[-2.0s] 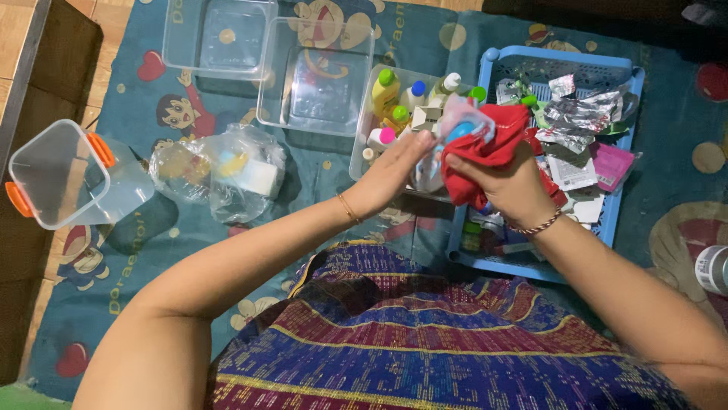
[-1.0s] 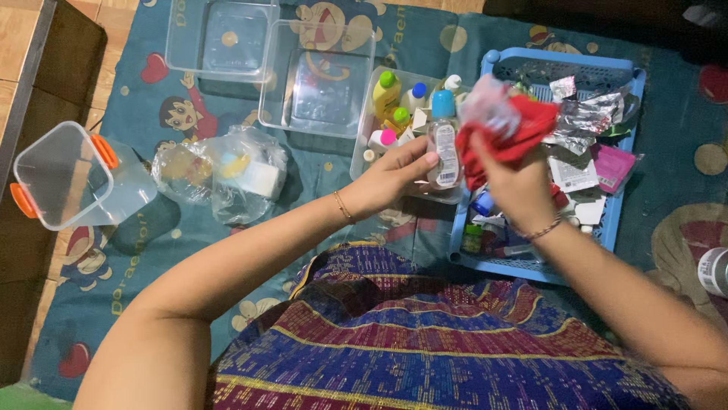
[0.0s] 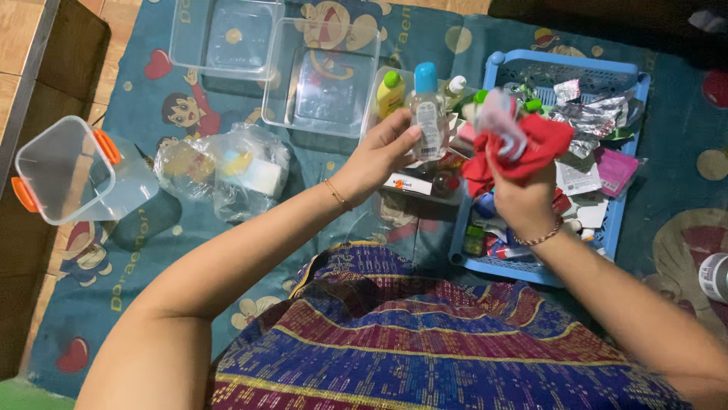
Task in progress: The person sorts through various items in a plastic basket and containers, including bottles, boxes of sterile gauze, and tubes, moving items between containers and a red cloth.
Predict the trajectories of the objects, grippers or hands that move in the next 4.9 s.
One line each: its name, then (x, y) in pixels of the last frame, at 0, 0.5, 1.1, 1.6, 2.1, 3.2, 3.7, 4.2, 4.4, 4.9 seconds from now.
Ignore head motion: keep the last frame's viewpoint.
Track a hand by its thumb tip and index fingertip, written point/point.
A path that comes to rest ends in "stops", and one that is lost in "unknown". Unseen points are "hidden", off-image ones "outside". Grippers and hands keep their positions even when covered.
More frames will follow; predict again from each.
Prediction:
red cloth: (514, 146) (474, 157) (519, 144) (500, 173) (518, 183) stops
clear bottle with light blue cap: (428, 116) (434, 137) (428, 124) (426, 125) (421, 129) (392, 158) (390, 167) stops
left hand: (416, 131)/(429, 123) (425, 148)/(440, 137) (420, 139)/(432, 125) (416, 141)/(427, 125) (409, 143)/(416, 122) (372, 169)/(385, 150) (380, 177)/(390, 158) (377, 160)/(385, 149) (379, 153)/(386, 145) (415, 161)/(424, 154)
right hand: (481, 153)/(492, 131) (456, 175)/(468, 139) (520, 162)/(536, 131) (500, 194)/(515, 162) (464, 140)/(466, 88) (394, 167)/(401, 147) (397, 172)/(399, 153) (397, 169)/(399, 158) (400, 162)/(399, 152) (487, 123)/(483, 117)

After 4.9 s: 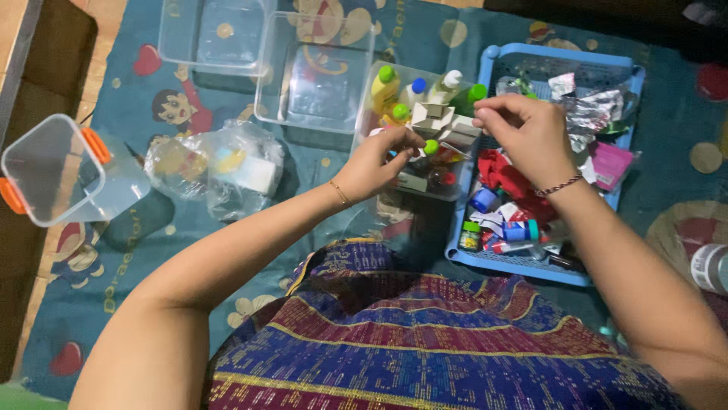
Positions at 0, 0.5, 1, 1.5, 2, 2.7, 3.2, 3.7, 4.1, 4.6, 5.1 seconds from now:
dark brown dropper bottle: (565, 263) (565, 263) (565, 263) (565, 263) (565, 263) hidden hidden (580, 250) (554, 228) (507, 192) (488, 179)
left hand: (411, 153)/(420, 146) (466, 175)/(477, 170) (498, 201)/(513, 194) (518, 216)/(531, 215) (510, 216)/(520, 206) (518, 219)/(533, 213) (519, 222)/(534, 217) (516, 219)/(532, 202) (528, 211)/(528, 215) (490, 201)/(498, 197) (476, 190)/(486, 182)
right hand: (483, 113)/(479, 107) (571, 127)/(564, 121) (607, 168)/(602, 159) (606, 212)/(609, 203) (574, 265)/(588, 230) (560, 276)/(568, 262) (563, 276)/(574, 264) (581, 258)/(589, 245) (555, 245)/(551, 217) (559, 168)/(563, 155) (525, 185)/(516, 152)

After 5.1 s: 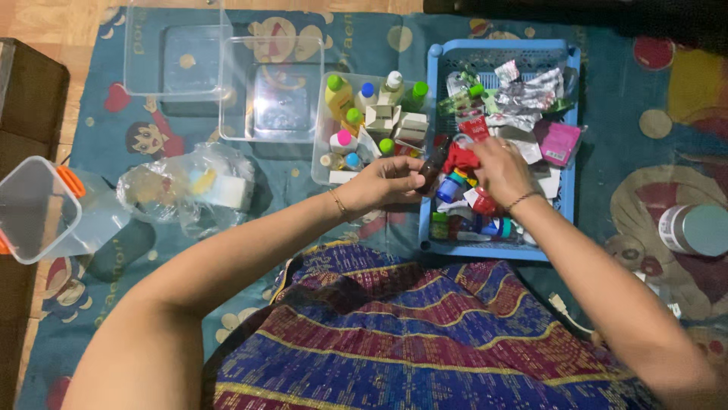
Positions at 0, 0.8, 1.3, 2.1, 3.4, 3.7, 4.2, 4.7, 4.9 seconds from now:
red cloth: (466, 157) (441, 153) (493, 129) (434, 165) (432, 175) (437, 166) (448, 162) (435, 159) (441, 153)
dark brown dropper bottle: (432, 169) (420, 176) (422, 171) (411, 182) (409, 187) (410, 183) (412, 173) stops
left hand: (420, 180)/(432, 171) (423, 190)/(431, 170) (406, 188)/(421, 176) (398, 199)/(413, 183) (404, 187)/(417, 181) (410, 199)/(408, 182) (397, 185)/(417, 179) (402, 178)/(416, 177) (400, 174)/(418, 175)
right hand: (480, 171)/(464, 140) (431, 173)/(418, 143) (498, 103)/(489, 87) (433, 160)/(423, 137) (414, 174)/(411, 131) (415, 172)/(410, 134) (432, 160)/(425, 129) (408, 173)/(409, 123) (413, 159)/(414, 125)

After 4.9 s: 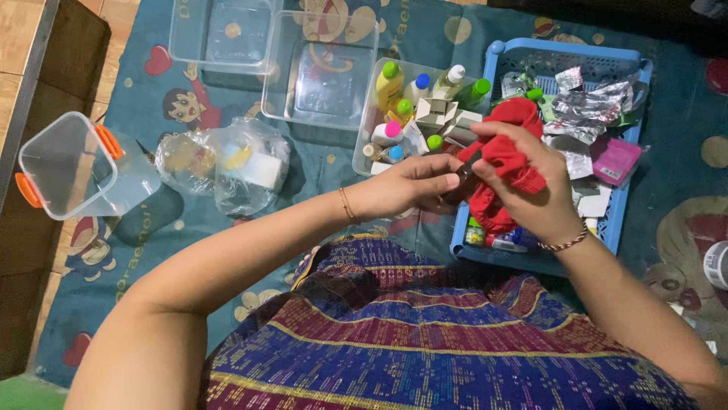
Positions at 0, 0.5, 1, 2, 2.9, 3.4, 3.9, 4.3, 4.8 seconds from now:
red cloth: (506, 162) (541, 146) (510, 166) (503, 165) stops
dark brown dropper bottle: (463, 177) (432, 128) (433, 135) (427, 143) (409, 161) (405, 164) hidden hidden hidden
left hand: (453, 178)/(470, 180) (421, 145)/(433, 131) (425, 153)/(433, 136) (422, 166)/(424, 139) (391, 169)/(400, 157) (390, 172)/(400, 161) (390, 173)/(400, 162) (389, 172)/(399, 163) (395, 176)/(403, 163)
right hand: (473, 164)/(480, 127) (514, 131)/(533, 93) (495, 184)/(500, 149) (443, 148)/(437, 104) (416, 165)/(411, 151) (420, 165)/(413, 157) (419, 164)/(418, 164) stops

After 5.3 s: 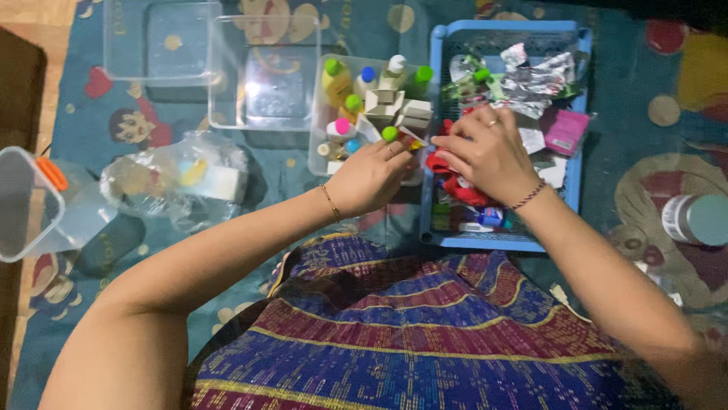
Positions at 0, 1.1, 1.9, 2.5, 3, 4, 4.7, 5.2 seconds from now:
yellow tube with white cap: hidden (547, 199) (547, 199) (554, 203) (561, 174) (413, 155) (399, 150) (402, 149)
left hand: (399, 178)/(410, 162) (479, 212)/(498, 205) (478, 214)/(498, 207) (472, 209)/(490, 204) (462, 189)/(478, 178) (406, 197)/(404, 188) (378, 191)/(383, 181) (379, 187)/(376, 181)
right hand: (442, 159)/(438, 143) (560, 204)/(558, 188) (548, 197)/(560, 194) (554, 192)/(563, 190) (583, 156)/(593, 153) (435, 131)/(430, 116) (406, 144)/(395, 110) (415, 137)/(402, 119)

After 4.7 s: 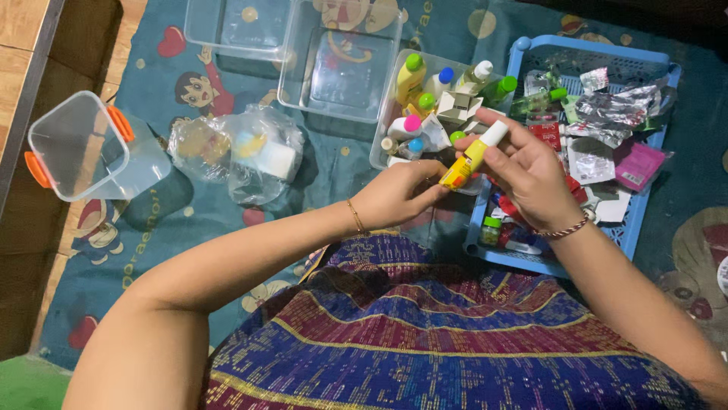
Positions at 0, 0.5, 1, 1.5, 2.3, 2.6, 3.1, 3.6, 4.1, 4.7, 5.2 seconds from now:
yellow tube with white cap: (473, 155) (479, 155) (483, 154) (486, 154) (485, 157) (484, 162) (483, 163) (484, 158) (488, 157) stops
left hand: (442, 193)/(447, 184) (446, 190)/(442, 182) (448, 188)/(445, 186) (451, 185)/(445, 184) (452, 192)/(446, 191) (471, 207)/(467, 162) (470, 202)/(451, 190) (469, 201)/(449, 185) (456, 194)/(448, 190) (451, 177)/(443, 184) (458, 181)/(450, 197)
right hand: (488, 150)/(478, 113) (500, 144)/(486, 124) (509, 142)/(492, 130) (513, 136)/(495, 128) (513, 141)/(495, 133) (490, 150)/(500, 143) (480, 154)/(500, 141) (481, 153)/(477, 145) (489, 146)/(483, 146) (494, 151)/(485, 146) (498, 155)/(491, 148)

